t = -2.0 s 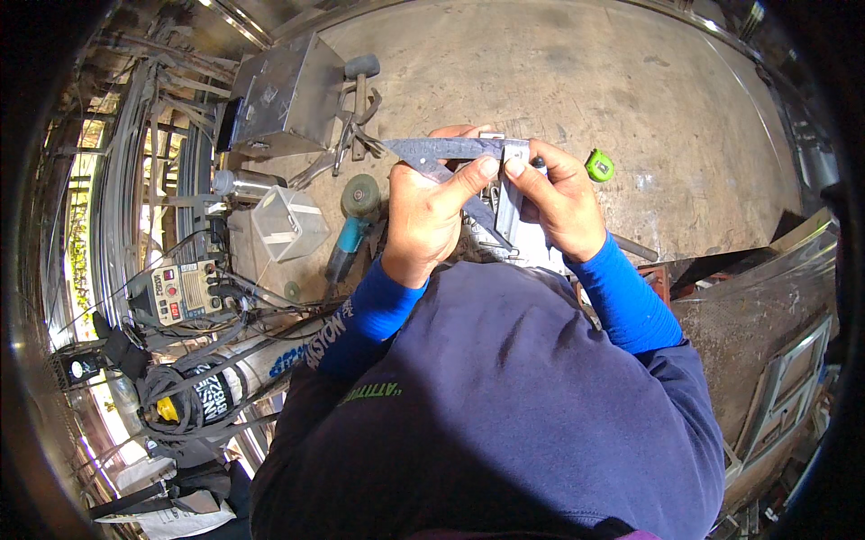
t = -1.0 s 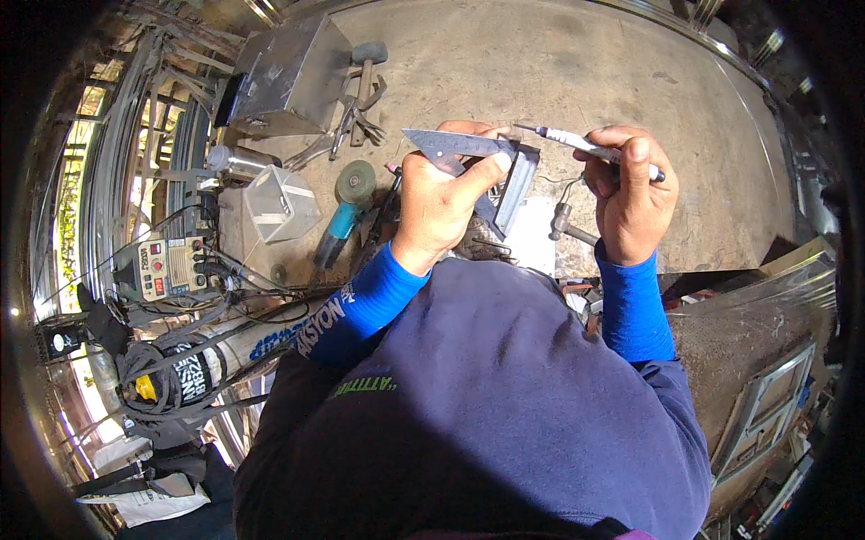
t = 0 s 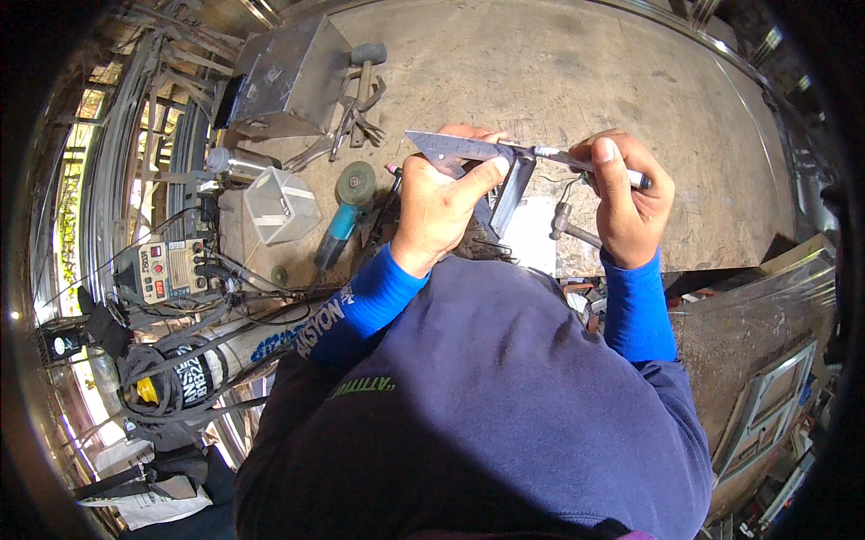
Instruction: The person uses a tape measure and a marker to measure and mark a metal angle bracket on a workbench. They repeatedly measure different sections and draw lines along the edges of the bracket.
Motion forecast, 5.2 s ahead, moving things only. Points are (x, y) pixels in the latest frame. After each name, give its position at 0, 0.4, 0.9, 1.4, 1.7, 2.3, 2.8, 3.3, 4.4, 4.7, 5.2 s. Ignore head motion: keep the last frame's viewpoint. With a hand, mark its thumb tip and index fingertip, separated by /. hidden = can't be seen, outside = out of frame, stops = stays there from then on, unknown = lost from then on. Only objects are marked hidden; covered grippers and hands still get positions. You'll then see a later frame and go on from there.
metal triangle square: (476, 162) (464, 165) (459, 188) (434, 245) (438, 247) (415, 256) (396, 268) (401, 278) (320, 274) (313, 267) (427, 201)
white marker pen: (578, 161) (573, 207) (571, 218) (554, 208) (492, 224) (497, 212) (463, 251) (432, 202) (432, 202) hidden hidden
left hand: (502, 164)/(497, 138) (477, 165)/(474, 156) (461, 174)/(462, 166) (457, 232)/(462, 222) (470, 249)/(463, 239) (448, 250)/(441, 245) (427, 263)/(423, 257) (426, 278)/(414, 270) (312, 269)/(326, 258) (298, 262)/(316, 253) (333, 283)/(334, 267)
right hand: (599, 141)/(581, 157) (568, 154)/(571, 187) (575, 173)/(567, 205) (575, 173)/(540, 204) (515, 180)/(485, 219) (529, 161)/(497, 199) (471, 252)/(470, 253) (430, 269)/(444, 284) (349, 276)/(351, 259) (339, 268)/(346, 264) (446, 201)/(445, 209)

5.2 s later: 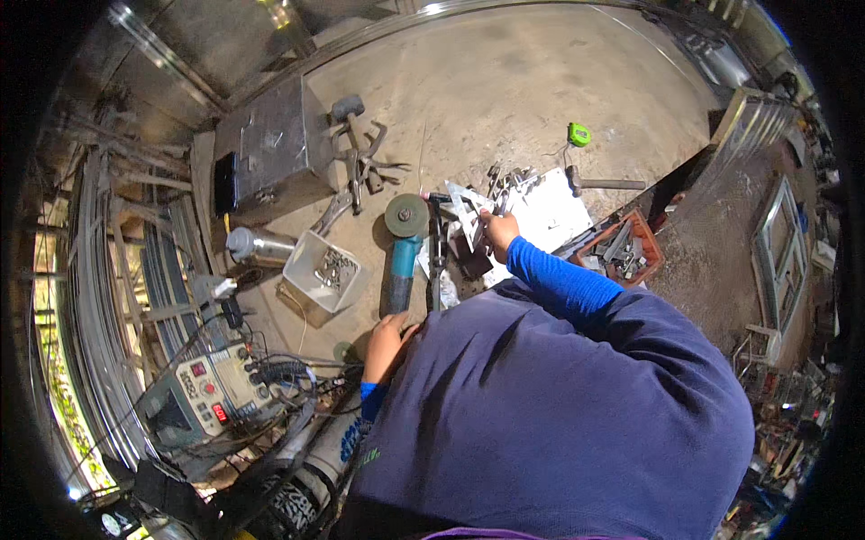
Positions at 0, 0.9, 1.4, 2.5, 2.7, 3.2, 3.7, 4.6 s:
metal triangle square: (468, 212) (454, 189) stops
square-topped metal stool: hidden hidden hidden (565, 365) (566, 367) (553, 353) (548, 400) (549, 434)
left hand: (416, 324)/(406, 312) (418, 328)/(435, 309) (417, 377)/(407, 367) (524, 212)/(529, 197) (537, 200)/(542, 186) (539, 205)/(542, 196) (507, 243)/(518, 234) (635, 294)/(646, 290)
right hand: (479, 208)/(479, 216) (495, 249)/(492, 249) (546, 286)/(549, 283) (555, 350)/(560, 355) (564, 342)/(576, 351) (566, 338)/(563, 354) (569, 379)/(568, 391) (580, 420)/(564, 427)

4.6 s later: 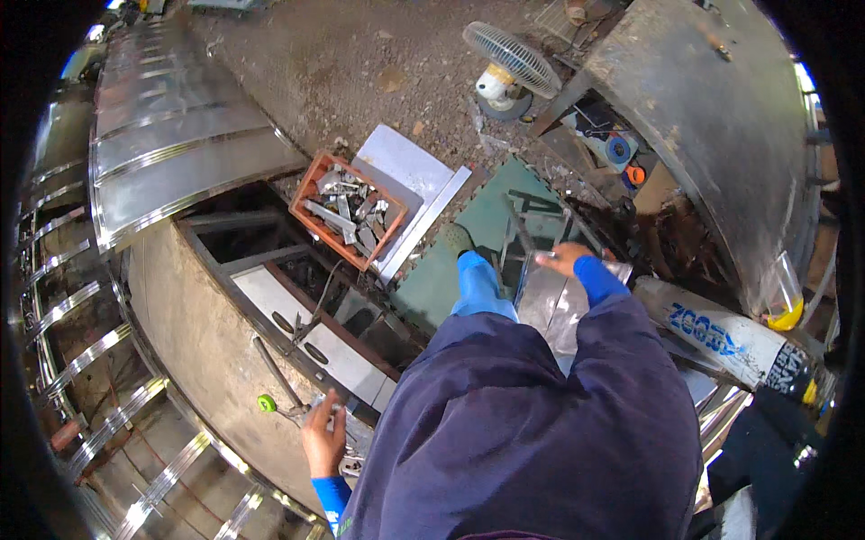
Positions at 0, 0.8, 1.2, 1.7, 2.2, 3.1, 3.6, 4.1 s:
square-topped metal stool: (561, 294) (588, 235) (575, 197) hidden hidden hidden hidden hidden
left hand: (337, 411)/(328, 390) (395, 420)/(372, 396) (490, 456)/(462, 452) (517, 447)/(492, 457) (504, 431)/(489, 444) (603, 425)/(593, 427) (593, 436)/(584, 438) (532, 464)/(522, 472)
right hand: (538, 261)/(556, 254) (578, 224)/(602, 209) (560, 235)/(562, 232) (446, 219)/(442, 215) (390, 289)/(391, 286) (431, 410)/(429, 408) (468, 317)/(466, 313) outside

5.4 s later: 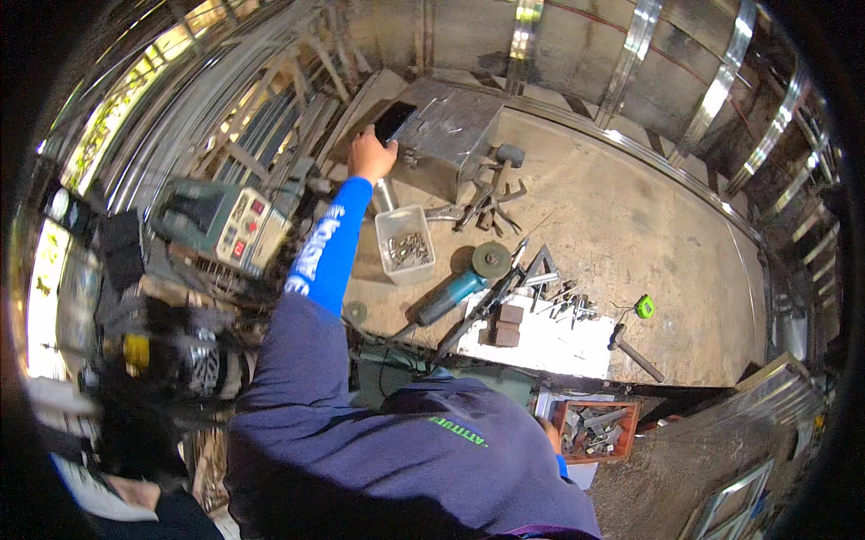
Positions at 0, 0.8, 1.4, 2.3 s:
left hand: (391, 141)/(368, 126) (404, 129)/(370, 106) (397, 142)/(393, 111) (374, 119)/(341, 96)
right hand: (531, 420)/(535, 417) (528, 467)/(526, 469) (530, 476)/(525, 486) (583, 375)/(601, 359)

